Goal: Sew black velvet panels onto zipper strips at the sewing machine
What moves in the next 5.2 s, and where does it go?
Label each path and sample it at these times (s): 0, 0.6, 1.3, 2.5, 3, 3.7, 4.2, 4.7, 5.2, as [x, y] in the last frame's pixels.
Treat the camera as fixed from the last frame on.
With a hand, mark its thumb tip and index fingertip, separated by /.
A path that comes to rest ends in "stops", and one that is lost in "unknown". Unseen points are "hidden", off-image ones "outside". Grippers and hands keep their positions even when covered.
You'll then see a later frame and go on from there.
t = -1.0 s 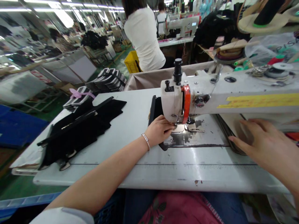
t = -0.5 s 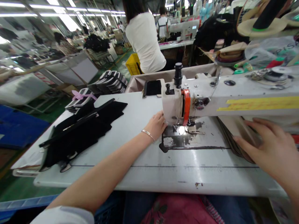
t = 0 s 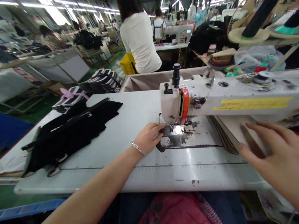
beige rounded strip: [239, 132] [171, 169] [178, 164] [180, 164] [178, 159] [179, 166] [178, 166] [185, 169] [184, 167]
black velvet panel with zipper: [65, 135] [65, 135] [65, 135] [65, 135] [61, 135] [110, 170] [141, 162] [161, 162] [161, 157]
left hand: [162, 134]/[166, 127] [165, 145]/[172, 140] [166, 145]/[172, 137] [167, 144]/[173, 137] [113, 132]/[117, 125] [129, 136]/[134, 125] [149, 133]/[147, 132] [170, 131]/[170, 132] [169, 128]/[170, 130]
right hand: [240, 146]/[245, 127] [190, 148]/[176, 144] [185, 142]/[177, 137] [187, 143]/[177, 137] [187, 147]/[179, 139] [182, 146]/[174, 141] [181, 146]/[172, 141] [182, 147]/[173, 139] [181, 146]/[173, 137]

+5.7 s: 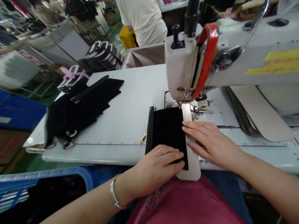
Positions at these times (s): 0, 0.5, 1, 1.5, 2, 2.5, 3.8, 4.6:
beige rounded strip: [191, 144] [190, 143] [190, 146] [189, 134] [189, 133] [189, 132] [187, 121] [185, 108]
black velvet panel with zipper: [166, 134] [166, 144] [165, 139] [167, 125] [168, 126] [165, 126] [164, 110] [158, 94]
left hand: [180, 169]/[186, 163] [177, 123]/[181, 115] [177, 121]/[181, 114] [182, 152]/[185, 141] [180, 163]/[188, 159] [180, 135]/[187, 126] [175, 143]/[183, 143] [174, 120]/[181, 121]
right hand: [192, 141]/[182, 129] [190, 144]/[182, 130] [190, 143]/[182, 131] [195, 151]/[186, 140] [199, 160]/[188, 151] [202, 162]/[184, 156] [197, 148]/[184, 143] [190, 129]/[181, 121]

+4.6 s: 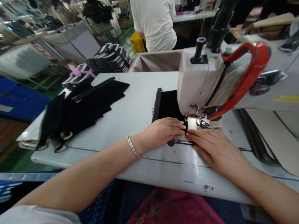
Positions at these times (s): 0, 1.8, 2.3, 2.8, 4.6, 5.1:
beige rounded strip: [192, 122] [185, 117] [170, 119] [164, 128] stops
black velvet panel with zipper: [167, 108] [167, 97] [149, 113] [142, 125] [140, 130] [140, 130]
left hand: [179, 133]/[186, 135] [178, 119]/[183, 119] [156, 142]/[171, 130] [154, 157]/[163, 141] unknown

